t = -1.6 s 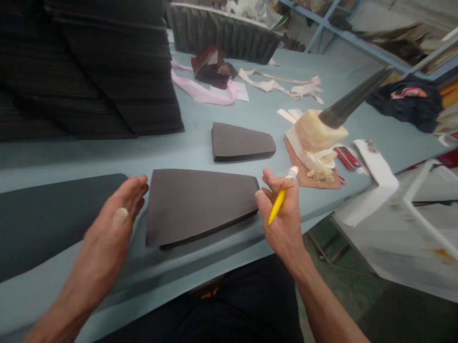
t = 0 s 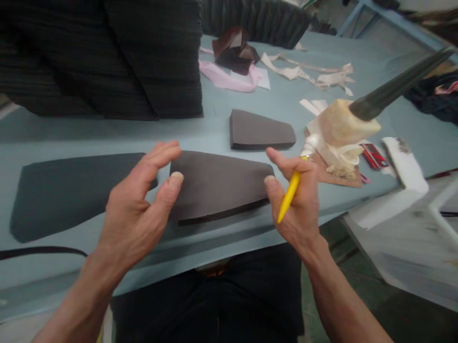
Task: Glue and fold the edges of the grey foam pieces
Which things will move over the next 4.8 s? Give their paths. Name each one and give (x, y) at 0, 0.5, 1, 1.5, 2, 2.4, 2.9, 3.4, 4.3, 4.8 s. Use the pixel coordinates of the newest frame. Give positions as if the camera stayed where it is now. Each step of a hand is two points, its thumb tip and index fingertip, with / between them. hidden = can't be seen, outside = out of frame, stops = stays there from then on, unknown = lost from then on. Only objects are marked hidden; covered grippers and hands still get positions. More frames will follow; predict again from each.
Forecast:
yellow-handled glue brush: (296, 178) (253, 159) (248, 161) (248, 162) (240, 171) (238, 168) (242, 168) (249, 171) (253, 189) (292, 191)
left hand: (180, 176)/(183, 151) (231, 178)/(231, 162) (227, 179)/(226, 157) (225, 178)/(223, 156) (222, 177)/(218, 153) (221, 175)/(218, 153) (210, 166)/(197, 145) (214, 168)/(201, 145) (215, 169)/(205, 149) (179, 161)/(168, 141)
right hand: (263, 179)/(276, 168) (237, 161)/(235, 151) (235, 162)/(231, 156) (232, 165)/(232, 158) (229, 176)/(221, 168) (230, 175)/(220, 167) (231, 172)/(226, 162) (229, 181)/(228, 170) (237, 190)/(235, 180) (260, 193)/(264, 179)

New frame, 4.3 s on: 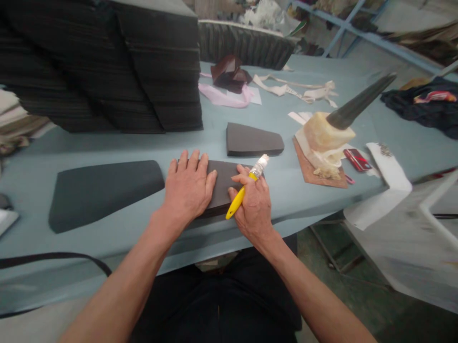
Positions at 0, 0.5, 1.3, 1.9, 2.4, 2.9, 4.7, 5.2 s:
yellow-handled glue brush: (245, 188) (274, 186) (272, 215) (147, 211) (144, 217) (159, 216) (241, 231) (295, 218)
dark tapered fabric piece: (104, 191) (104, 191) (99, 193) (82, 217) (75, 231) (125, 224) (160, 235) (188, 221)
left hand: (213, 172)/(206, 156) (184, 166)/(175, 150) (139, 180)/(139, 184) (118, 223)/(122, 219) (136, 230)/(133, 226) (119, 215)/(108, 210) (129, 232)/(131, 225) (146, 224)/(146, 218)
right hand: (232, 189)/(231, 181) (249, 188)/(252, 178) (244, 214)/(250, 207) (107, 222)/(125, 204) (127, 213)/(128, 212) (149, 211)/(141, 219) (206, 228)/(215, 239) (262, 207)/(279, 212)

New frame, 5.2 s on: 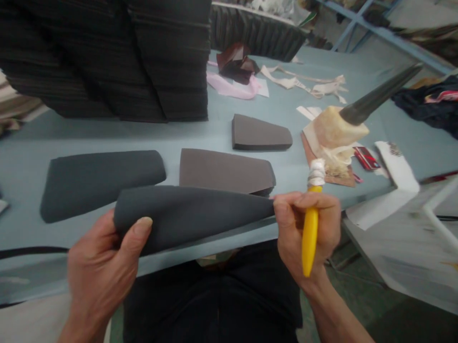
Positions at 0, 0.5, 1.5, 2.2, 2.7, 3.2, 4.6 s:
yellow-handled glue brush: (312, 215) (311, 145) (295, 156) (294, 158) (292, 163) (294, 162) (324, 166)
dark tapered fabric piece: (193, 215) (225, 173) (224, 176) (222, 176) (218, 175) (220, 178) (216, 181)
left hand: (147, 217)/(146, 211) (186, 161)/(180, 168) (196, 165)/(176, 176) (196, 165)/(179, 172) unknown
right hand: (274, 203)/(294, 209) (279, 140)/(290, 137) (270, 153)/(281, 152) (267, 157)/(279, 155) (269, 158)/(279, 158) (269, 159)/(281, 158) (303, 159)/(303, 165)

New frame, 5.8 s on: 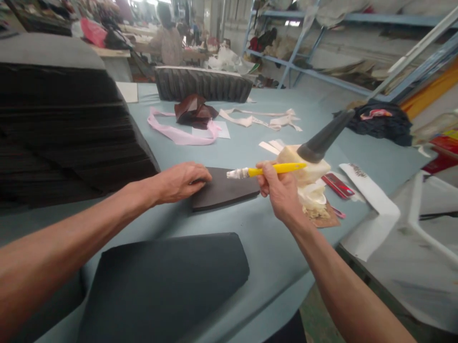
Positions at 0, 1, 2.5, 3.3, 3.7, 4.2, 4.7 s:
yellow-handled glue brush: (266, 171) (223, 188) (277, 159) (207, 148) (210, 149) (235, 150) (263, 154)
left hand: (203, 184)/(209, 188) (204, 191)/(211, 192) (202, 186)/(211, 192) (196, 192)/(211, 193) (198, 191)/(211, 195) stops
right hand: (261, 159)/(256, 169) (205, 189)/(212, 196) (263, 154)/(267, 165) (193, 141)/(203, 153) (198, 144)/(214, 157) (222, 146)/(236, 159) (250, 151)/(266, 165)

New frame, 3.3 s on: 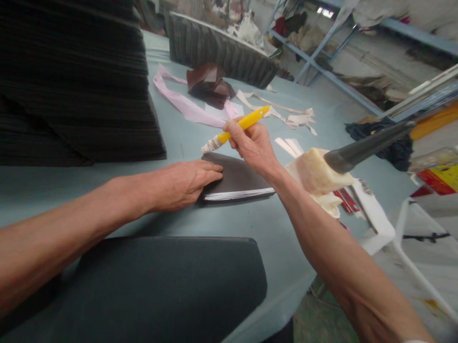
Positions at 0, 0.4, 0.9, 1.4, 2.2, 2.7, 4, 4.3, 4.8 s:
yellow-handled glue brush: (235, 130) (237, 133) (265, 140) (295, 152) (324, 163) (328, 176) (326, 199) (315, 199) (315, 201)
left hand: (207, 181)/(221, 184) (210, 180)/(221, 186) (213, 179)/(223, 183) (212, 180)/(224, 181) (203, 200)/(221, 176) (214, 200)/(224, 178) (219, 190)/(217, 181) (218, 193)/(217, 182) (218, 189)/(216, 182)
right hand: (226, 116)/(225, 135) (226, 122)/(236, 143) (254, 131)/(260, 151) (282, 145)/(292, 164) (309, 153)/(307, 173) (317, 167)/(306, 178) (313, 190)/(301, 184) (304, 192)/(291, 189) (304, 196)/(293, 191)

